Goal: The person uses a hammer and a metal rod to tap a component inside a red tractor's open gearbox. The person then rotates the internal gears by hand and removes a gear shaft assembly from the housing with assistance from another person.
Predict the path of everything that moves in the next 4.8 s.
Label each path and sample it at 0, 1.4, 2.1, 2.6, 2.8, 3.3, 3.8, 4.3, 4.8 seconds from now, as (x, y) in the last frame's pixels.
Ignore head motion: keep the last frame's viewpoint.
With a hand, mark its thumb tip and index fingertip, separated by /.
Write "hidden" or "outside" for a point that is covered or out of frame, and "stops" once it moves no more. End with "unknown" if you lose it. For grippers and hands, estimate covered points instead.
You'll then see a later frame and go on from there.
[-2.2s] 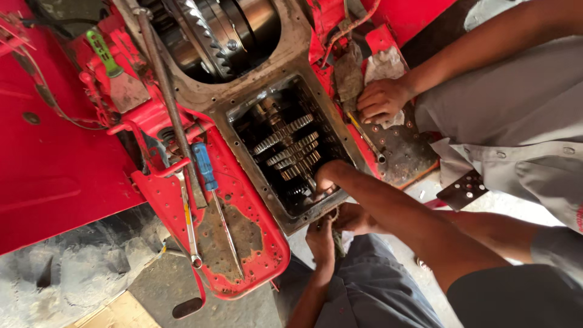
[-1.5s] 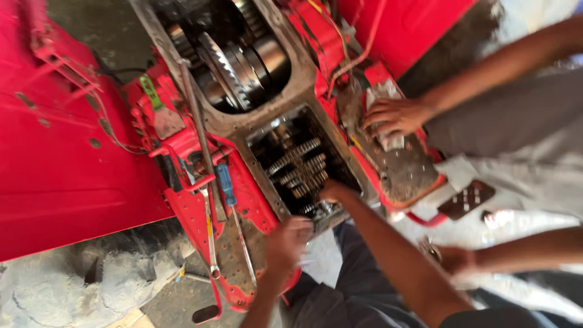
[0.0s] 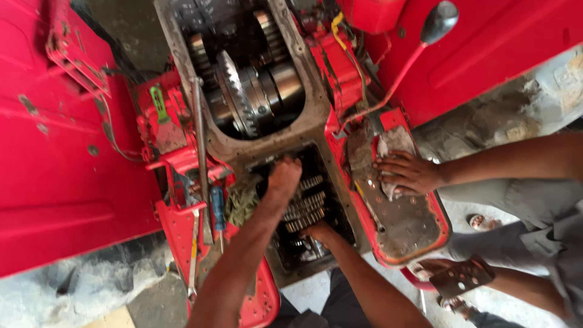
left hand: (290, 172)/(294, 163) (295, 227)/(297, 217) (314, 236)/(307, 238) (323, 217)/(314, 212) (324, 215)/(315, 210) (326, 229)/(320, 224) (284, 212)/(298, 206) (292, 207)/(300, 207) (286, 209)/(309, 212)
right hand: (293, 236)/(294, 226) (294, 242)/(300, 236) (303, 192)/(294, 181) (300, 194)/(291, 186) (302, 194)/(292, 185) (307, 201)/(299, 191) (309, 204)/(298, 193) stops

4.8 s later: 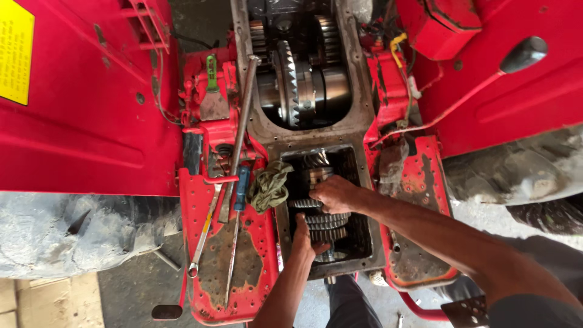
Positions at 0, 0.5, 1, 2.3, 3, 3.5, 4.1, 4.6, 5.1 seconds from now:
steel gear shaft assembly: (322, 211) (321, 209) (322, 211) (323, 216) (325, 220) (324, 215) (321, 218) (324, 214) (320, 199)
left hand: (299, 209)/(320, 218) (319, 244)/(301, 227) (301, 204)/(301, 202) (308, 215)/(310, 207) (309, 220)/(310, 209) (309, 225)/(313, 209) (309, 222)/(312, 209) (313, 224)/(312, 213) (309, 206)/(311, 192)
right hand: (326, 210)/(318, 198) (325, 209)/(318, 197) (324, 209)/(316, 197) (339, 218)/(328, 207) (342, 223)/(329, 209) (342, 224)/(331, 210) (342, 273)/(311, 283) (363, 207)/(335, 202) (339, 260)/(311, 259)

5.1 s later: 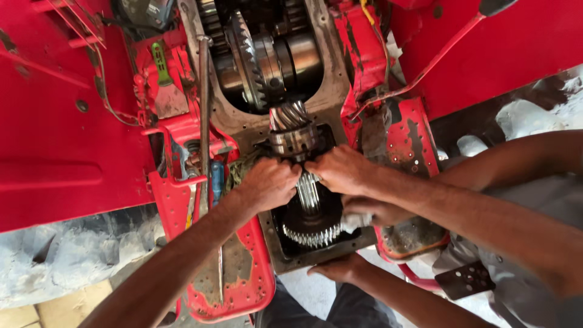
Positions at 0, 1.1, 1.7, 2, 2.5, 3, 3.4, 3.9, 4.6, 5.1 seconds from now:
steel gear shaft assembly: (304, 178) (311, 170) (313, 166) (317, 164) (319, 163) (313, 162) (314, 149) (350, 185) (433, 286) outside
left hand: (291, 188)/(291, 172) (293, 179)/(296, 163) (311, 232)/(305, 227) (309, 206)/(309, 212) (305, 196)/(304, 195) (307, 195)/(304, 193) (306, 183)/(309, 184) (359, 225)/(365, 225) (423, 325)/(436, 326) outside
right hand: (334, 235)/(304, 238) (335, 239)/(309, 246) (332, 226)/(316, 233) (333, 238)/(323, 239) (334, 230)/(318, 230) (350, 222)/(329, 218) (341, 239)/(329, 220) (416, 251)/(392, 266) outside outside

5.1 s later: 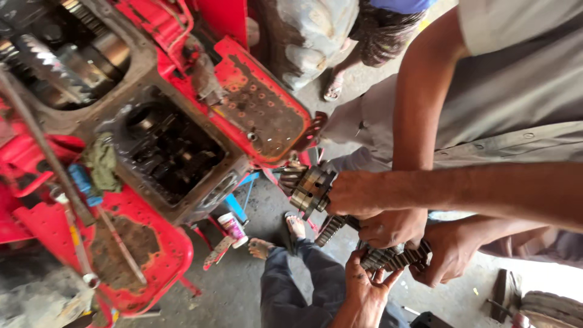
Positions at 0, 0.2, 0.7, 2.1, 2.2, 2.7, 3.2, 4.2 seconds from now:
steel gear shaft assembly: (346, 219) (360, 221) (371, 197) (348, 214) (356, 212) (410, 202) (396, 209) hidden
olive green rag: (102, 164) (102, 164) (102, 164) (102, 164) (102, 164) (102, 164) (102, 164) (99, 177)
left hand: (361, 249)/(371, 247) (375, 247)/(383, 242) (377, 217)/(382, 217) (349, 231)/(358, 232) (357, 230)/(366, 229) (335, 238)/(341, 236) (205, 255)/(215, 247) (107, 233)/(103, 230)
right hand: (352, 209)/(342, 204) (357, 213)/(350, 205) (366, 189)/(360, 185) (366, 216)/(359, 216) (374, 215)/(364, 215) (416, 198)/(406, 194) (382, 187)/(379, 175) (90, 180)/(90, 174)

